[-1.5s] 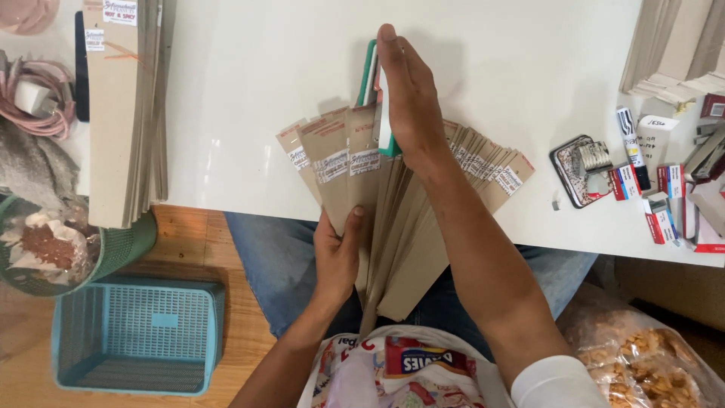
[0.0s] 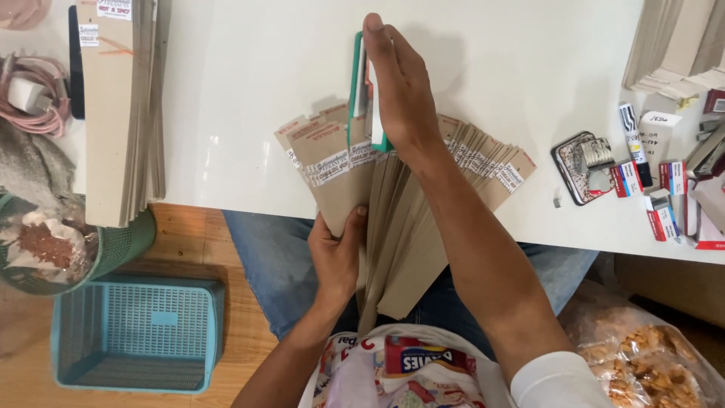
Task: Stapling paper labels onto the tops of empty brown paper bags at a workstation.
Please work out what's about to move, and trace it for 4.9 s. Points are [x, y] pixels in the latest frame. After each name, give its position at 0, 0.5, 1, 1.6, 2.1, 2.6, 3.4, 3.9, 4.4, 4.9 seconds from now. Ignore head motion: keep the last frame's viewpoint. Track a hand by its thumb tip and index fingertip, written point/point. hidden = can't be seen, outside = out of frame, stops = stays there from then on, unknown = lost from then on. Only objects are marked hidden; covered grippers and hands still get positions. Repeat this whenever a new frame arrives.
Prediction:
green and white stapler: [367, 93] [369, 92] [367, 88] [357, 100] [346, 98] [356, 96] [361, 86] [353, 97] [339, 96] [333, 102]
left hand: [358, 211]/[355, 199] [361, 211]/[356, 199] [348, 211]/[352, 203] [353, 213]/[355, 204] [353, 210]/[351, 204] [338, 214]/[347, 225] [346, 213]/[354, 212] [352, 213]/[353, 212] [346, 211]/[342, 202] [356, 210]/[354, 205]
right hand: [374, 25]/[379, 72] [377, 22]/[387, 71] [372, 24]/[376, 69] [354, 33]/[363, 86] [341, 37]/[357, 82] [353, 35]/[359, 75] [364, 20]/[373, 62] [347, 31]/[357, 79] [332, 33]/[346, 76] [323, 37]/[340, 84]

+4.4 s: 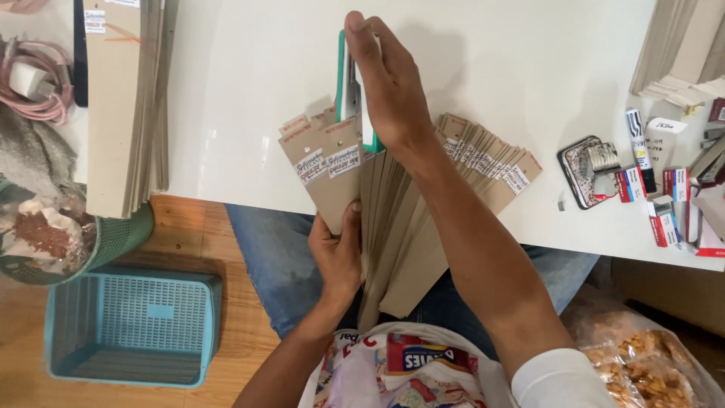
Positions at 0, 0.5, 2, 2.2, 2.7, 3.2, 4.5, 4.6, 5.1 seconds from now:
green and white stapler: [356, 91] [350, 96] [540, 159] [546, 150] [568, 174] stops
bunch of labeled brown paper bags: [395, 206] [395, 208] [399, 204] [407, 209] [406, 204] [356, 206] [339, 188] [329, 187] [324, 193]
left hand: [354, 207]/[350, 198] [364, 207]/[362, 203] [362, 202]/[343, 178] [383, 230]/[346, 196] [401, 257]/[370, 205] [317, 246]/[288, 214] [346, 228]/[320, 190] [340, 226]/[315, 189] [326, 212]/[306, 176]
right hand: [355, 26]/[364, 70] [345, 30]/[358, 78] [525, 164]/[545, 149] [537, 151]/[556, 136] [437, 258]/[462, 221] [395, 257]/[429, 210] [389, 218]/[395, 166] [396, 209]/[400, 158] [349, 223]/[347, 185]

